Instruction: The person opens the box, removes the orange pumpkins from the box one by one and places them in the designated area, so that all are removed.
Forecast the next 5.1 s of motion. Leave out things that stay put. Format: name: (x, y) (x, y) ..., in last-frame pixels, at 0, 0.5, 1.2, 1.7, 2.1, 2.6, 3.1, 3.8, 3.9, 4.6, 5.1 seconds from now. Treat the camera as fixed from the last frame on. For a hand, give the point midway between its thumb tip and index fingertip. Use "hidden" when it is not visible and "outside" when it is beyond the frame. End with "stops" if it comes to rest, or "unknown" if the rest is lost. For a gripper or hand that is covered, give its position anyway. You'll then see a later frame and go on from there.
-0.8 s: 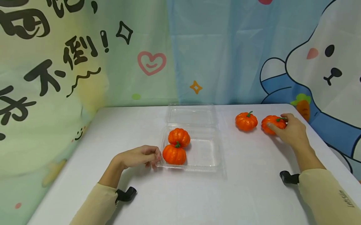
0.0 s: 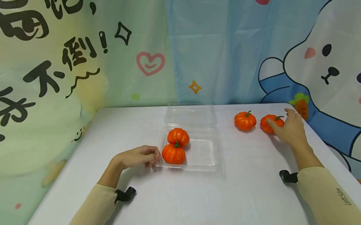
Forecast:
right hand: (280, 114) (279, 110) (259, 109) (245, 113) (236, 117) (223, 119) (206, 124) (193, 134) (192, 134) (186, 138) (185, 141)

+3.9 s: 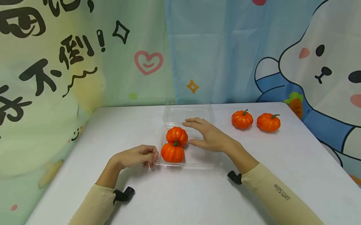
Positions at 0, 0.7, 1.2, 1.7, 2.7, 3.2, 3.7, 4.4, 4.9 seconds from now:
small orange pumpkin: (177, 136) (177, 136) (176, 137) (179, 137) (183, 131) (195, 123) (209, 121) (228, 124) (236, 127)
right hand: (190, 133) (185, 137) (184, 139) (184, 139) (187, 133) (199, 127) (214, 123) (231, 125) (239, 128)

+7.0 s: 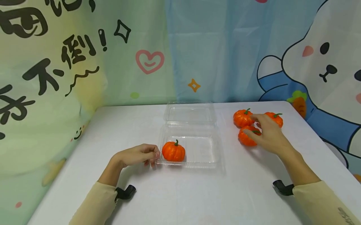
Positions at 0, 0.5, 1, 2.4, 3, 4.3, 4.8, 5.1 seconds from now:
small orange pumpkin: (174, 152) (174, 152) (174, 152) (174, 152) (174, 152) (178, 146) (190, 138) (199, 133)
right hand: (249, 124) (232, 126) (221, 130) (191, 141) (182, 145) (182, 146) (193, 139) (203, 134)

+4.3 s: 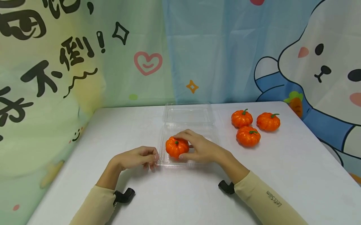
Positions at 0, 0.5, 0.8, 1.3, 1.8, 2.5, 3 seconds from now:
small orange pumpkin: (177, 147) (188, 138) (198, 133) (220, 128) (243, 126) (268, 125) (275, 132)
right hand: (181, 146) (192, 140) (201, 134) (223, 129) (247, 126) (269, 126) (277, 131)

